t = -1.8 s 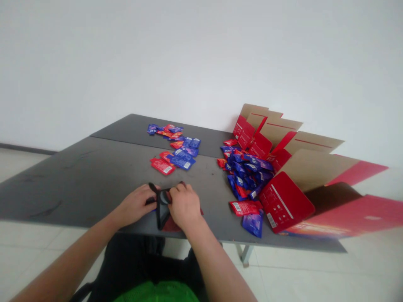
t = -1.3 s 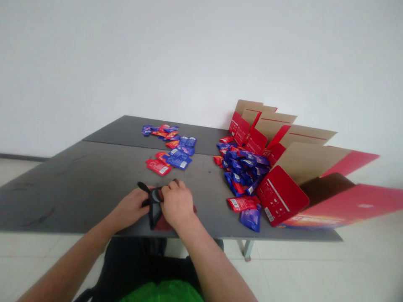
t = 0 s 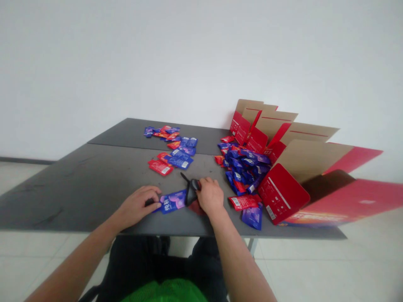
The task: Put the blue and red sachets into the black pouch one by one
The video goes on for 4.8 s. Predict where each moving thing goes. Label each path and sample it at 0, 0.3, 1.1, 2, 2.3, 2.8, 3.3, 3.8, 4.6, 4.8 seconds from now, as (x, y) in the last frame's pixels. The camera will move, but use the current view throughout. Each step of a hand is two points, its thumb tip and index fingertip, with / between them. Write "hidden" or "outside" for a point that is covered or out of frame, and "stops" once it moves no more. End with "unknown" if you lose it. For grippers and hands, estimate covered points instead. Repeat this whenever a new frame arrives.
black and dark red pouch: (195, 194) (202, 209) (203, 212) (202, 212) (203, 211) (202, 211) (188, 192) (184, 190) (169, 198) (187, 191)
blue sachet: (172, 201) (175, 201) (175, 202) (173, 186) (175, 185) (171, 194) (171, 193) (168, 194) (171, 196) (172, 196)
left hand: (161, 205)/(157, 206) (159, 205)/(157, 205) (164, 217)/(168, 205) (170, 186)/(161, 192) (172, 192)/(168, 192) (165, 197)/(166, 197) (172, 194)/(168, 199) stops
right hand: (196, 190)/(197, 189) (209, 200)/(209, 200) (210, 201)/(210, 204) (210, 202)/(211, 204) (210, 202)/(211, 204) (210, 204)/(210, 203) (192, 185)/(192, 184) (186, 186)/(187, 184) (176, 187)/(178, 184) (189, 185)/(189, 183)

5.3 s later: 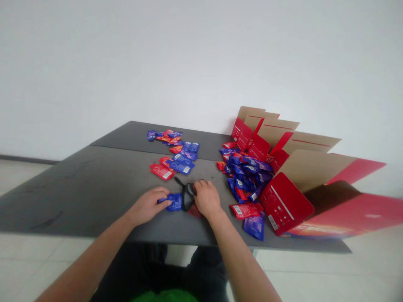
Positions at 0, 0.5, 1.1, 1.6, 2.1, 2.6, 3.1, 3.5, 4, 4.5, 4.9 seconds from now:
black and dark red pouch: (191, 198) (187, 200) (193, 197) (195, 198) (193, 196) (187, 202) (177, 210) (171, 207) (179, 201) (188, 203) (190, 201)
blue sachet: (174, 202) (171, 202) (174, 203) (176, 203) (175, 203) (172, 202) (162, 202) (162, 202) (163, 201) (172, 204) (174, 204)
right hand: (194, 193)/(193, 192) (192, 195)/(191, 193) (195, 192)/(194, 190) (199, 191)/(197, 191) (197, 190)/(196, 189) (192, 195)/(191, 194) (185, 198)/(183, 198) (181, 195)/(181, 194) (188, 190)/(188, 190) (195, 193)/(195, 192) (198, 193)/(196, 193)

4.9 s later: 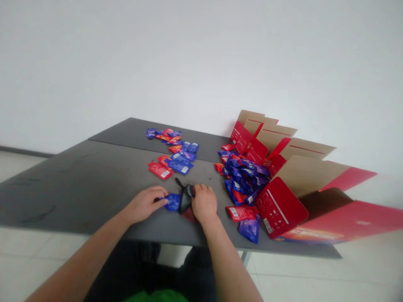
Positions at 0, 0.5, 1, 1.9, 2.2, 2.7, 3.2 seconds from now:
black and dark red pouch: (188, 200) (185, 204) (174, 211) (178, 202) (199, 201) (195, 204) (190, 205)
blue sachet: (173, 202) (172, 201) (169, 201) (164, 201) (179, 203) (177, 202) (175, 202)
right hand: (197, 193)/(195, 193) (192, 196)/(191, 196) (183, 198)/(182, 198) (188, 191)/(188, 191) (204, 193)/(203, 193) (201, 196)/(200, 196) (198, 198)/(196, 198)

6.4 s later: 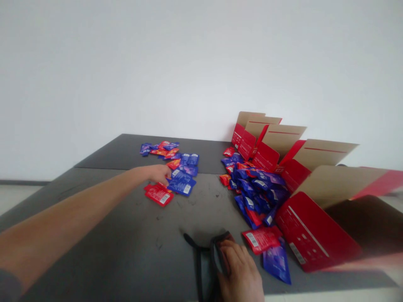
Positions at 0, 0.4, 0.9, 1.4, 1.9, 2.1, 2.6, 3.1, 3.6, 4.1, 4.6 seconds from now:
black and dark red pouch: (213, 267) (213, 270) (214, 273) (207, 269) (171, 231) (178, 240) (174, 237) (193, 232) (162, 254) (186, 248) (172, 258)
blue sachet: (179, 186) (181, 186) (180, 195) (164, 229) (156, 231) (161, 240) (164, 237) (181, 234) (150, 266) (168, 253) (156, 266)
left hand: (167, 187)/(168, 183) (171, 185)/(166, 182) (177, 200)/(168, 198) (153, 231)/(146, 232) (152, 228)/(150, 228) (152, 229)/(150, 231) (160, 236)/(160, 238) (170, 239)/(174, 240) (154, 252)/(159, 251) (157, 252)/(160, 253) (159, 254)/(157, 257)
right hand: (228, 267)/(217, 251) (229, 271)/(216, 252) (227, 265)/(219, 253) (214, 251)/(209, 240) (166, 239)/(168, 217) (178, 242)/(172, 227) (173, 234)/(177, 226) (196, 228)/(197, 225) (161, 252)/(161, 239) (186, 247)/(184, 236) (175, 255)/(174, 243)

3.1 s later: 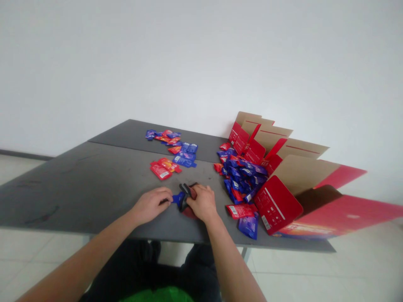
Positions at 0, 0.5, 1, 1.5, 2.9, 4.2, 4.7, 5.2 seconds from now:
black and dark red pouch: (188, 200) (162, 210) (181, 209) (170, 214) (182, 200) (174, 203) (175, 200) (179, 199)
blue sachet: (178, 200) (153, 215) (167, 210) (158, 216) (166, 209) stops
left hand: (169, 202)/(172, 204) (156, 208)/(160, 209) (158, 209)/(161, 211) (160, 209)/(158, 212) stops
right hand: (190, 198)/(191, 196) (162, 209)/(163, 200) (181, 208)/(181, 201) (172, 212)/(172, 204) (182, 198)/(182, 197) stops

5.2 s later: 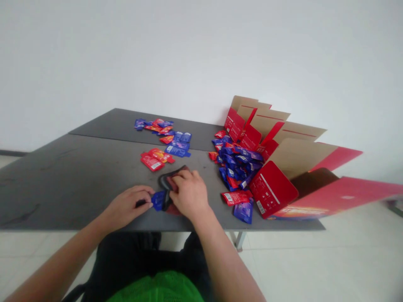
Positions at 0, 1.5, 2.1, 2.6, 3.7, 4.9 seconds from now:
black and dark red pouch: (171, 190) (198, 191) (189, 189) (195, 189) (192, 188) (180, 187)
blue sachet: (159, 200) (169, 199) (168, 199) (170, 199) (169, 199) (164, 198)
right hand: (174, 187)/(175, 185) (197, 186)/(196, 185) (186, 186)/(186, 183) (193, 186)/(192, 184) (190, 185)/(188, 183) (180, 185)/(179, 181)

